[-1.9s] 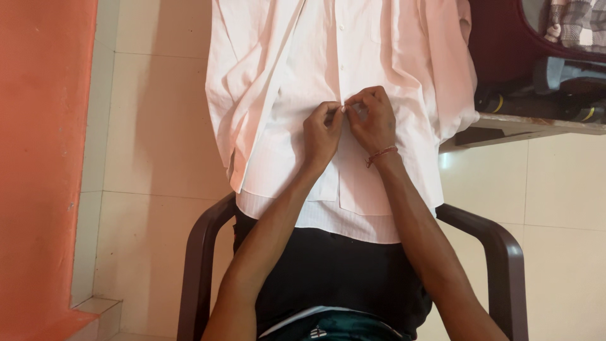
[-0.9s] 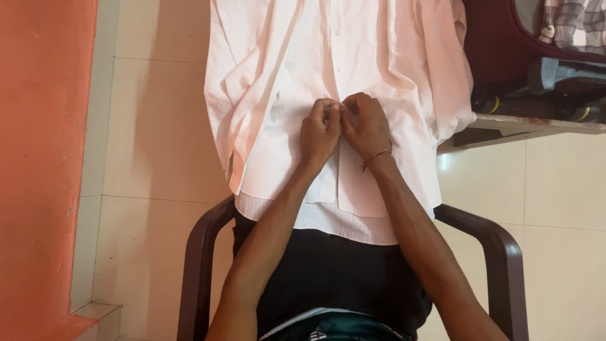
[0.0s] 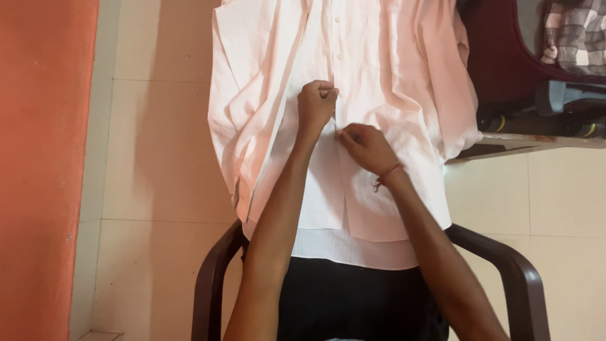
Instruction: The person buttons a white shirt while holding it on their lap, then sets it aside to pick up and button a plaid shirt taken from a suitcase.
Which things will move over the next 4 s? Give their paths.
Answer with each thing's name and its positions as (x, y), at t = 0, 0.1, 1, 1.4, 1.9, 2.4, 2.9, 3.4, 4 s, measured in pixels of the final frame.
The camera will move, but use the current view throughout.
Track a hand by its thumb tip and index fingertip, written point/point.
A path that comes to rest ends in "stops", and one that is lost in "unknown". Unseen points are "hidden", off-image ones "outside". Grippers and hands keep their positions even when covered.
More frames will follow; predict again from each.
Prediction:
left hand: (335, 92)/(331, 89) (336, 92)/(332, 88) (338, 91)/(336, 95) (336, 91)/(334, 93) (335, 94)/(333, 97) (335, 94)/(333, 96) (340, 96)/(334, 97) (334, 73)/(337, 94) (339, 63)/(332, 61)
right hand: (339, 134)/(339, 139) (331, 153)/(339, 160) (345, 95)/(349, 94) (341, 94)/(347, 96) (341, 95)/(347, 96) (341, 96)/(345, 97) (343, 99)/(345, 95) (339, 88)/(344, 88) (339, 92)/(340, 85)

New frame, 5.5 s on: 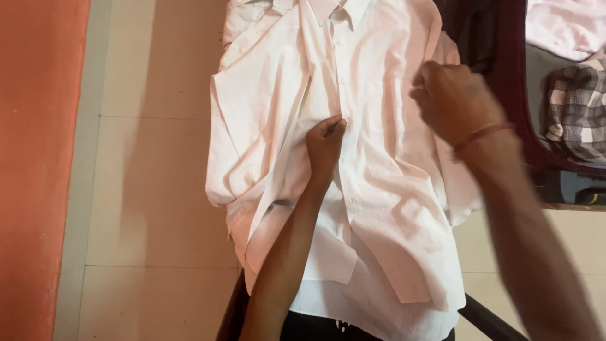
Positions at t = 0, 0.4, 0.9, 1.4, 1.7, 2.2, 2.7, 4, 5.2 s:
left hand: (343, 122)/(343, 118) (339, 121)/(342, 119) (337, 123)/(336, 118) (339, 125)/(338, 121) (338, 124)/(337, 120) (339, 125)/(338, 121) (339, 126)/(336, 122) (350, 142)/(347, 145) (331, 113)/(336, 117)
right hand: (412, 86)/(420, 89) (343, 119)/(346, 117) (347, 120)/(349, 121) (347, 122)/(349, 120) (344, 124)/(348, 124) (345, 125)/(345, 121) (345, 123)/(350, 117) (339, 96)/(344, 96) (335, 111)/(343, 113)

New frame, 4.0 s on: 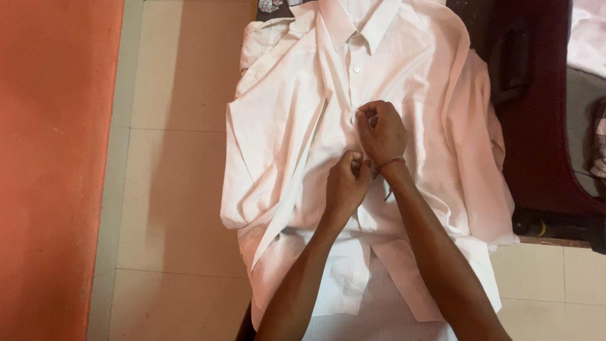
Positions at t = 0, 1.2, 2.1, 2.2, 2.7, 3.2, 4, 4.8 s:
white button-up shirt: (362, 175) (358, 178) (360, 179) (359, 176) (361, 181) (367, 181) (365, 187) (363, 202)
left hand: (369, 161)/(365, 162) (350, 131)/(355, 133) (350, 130)/(356, 124) (358, 135)/(362, 132) (362, 134)/(358, 129) (373, 133)/(367, 126) (375, 138)/(367, 127) (370, 173)/(361, 154)
right hand: (359, 113)/(363, 113) (354, 130)/(362, 132) (366, 173)/(354, 159) (414, 241)/(375, 223) (473, 308)/(421, 307) (494, 294)/(451, 315) (482, 238)/(468, 300) (399, 255)/(423, 223)

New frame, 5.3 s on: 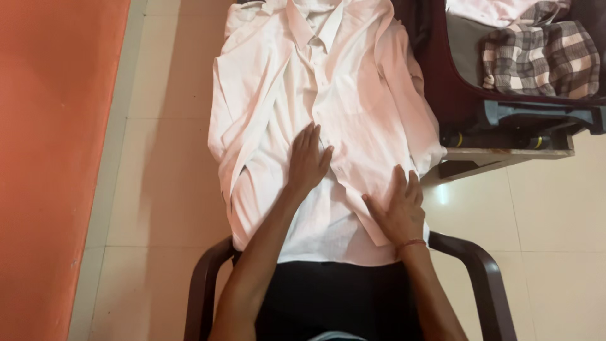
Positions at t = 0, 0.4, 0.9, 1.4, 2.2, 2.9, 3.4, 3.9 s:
white button-up shirt: (327, 137) (327, 127) (328, 122) (325, 124) (324, 116) (324, 115) (322, 111) (323, 109)
left hand: (331, 148)/(316, 126) (336, 170)/(322, 143) (323, 100)/(323, 100) (314, 42)/(308, 43) (316, 49)/(312, 50) (313, 46)/(311, 48) (305, 35)/(301, 32) (310, 37)/(310, 34)
right hand: (364, 199)/(401, 167) (361, 210)/(404, 174) (350, 137)/(383, 102) (321, 40)/(324, 40) (320, 45)/(324, 48) (317, 45)/(318, 43) (323, 41)/(314, 28) (323, 33)/(315, 18)

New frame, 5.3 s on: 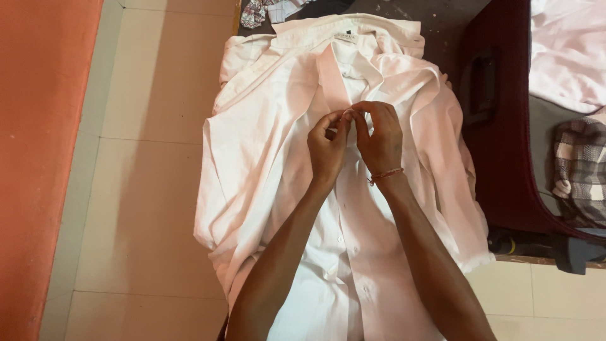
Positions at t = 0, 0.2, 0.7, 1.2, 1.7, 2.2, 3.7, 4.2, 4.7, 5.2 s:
white button-up shirt: (341, 197) (340, 198) (340, 197) (340, 197) (340, 198) (341, 201) hidden hidden (344, 197) (350, 221)
left hand: (349, 117)/(351, 114) (346, 115)/(347, 113) (347, 116)/(349, 116) (341, 117)/(343, 111) (341, 118)/(345, 112) (329, 112)/(315, 99) unknown
right hand: (355, 112)/(356, 109) (355, 113)/(356, 109) (356, 111)/(361, 108) (346, 112)/(352, 109) (346, 116)/(357, 111) (379, 125)/(364, 106) unknown

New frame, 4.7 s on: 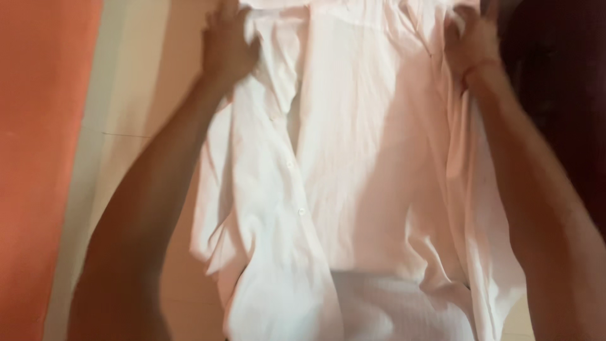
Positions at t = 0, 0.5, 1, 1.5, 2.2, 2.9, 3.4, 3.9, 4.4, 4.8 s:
white button-up shirt: (355, 180) (360, 213) (354, 209) (345, 230) (344, 213) (352, 225) (355, 226) (360, 224) (360, 244) (340, 287)
left hand: (259, 44)/(256, 15) (329, 279)/(335, 254) (314, 272)/(322, 259) (121, 214)/(110, 203) outside/(281, 313) outside outside outside outside outside
right hand: (455, 28)/(476, 9) (377, 182)/(412, 156) (371, 235)/(389, 213) (370, 242)/(387, 221) (363, 246)/(377, 226) (469, 258)/(496, 245) (504, 267)/(517, 260) (515, 277)/(525, 271) (444, 334)/(450, 315) outside

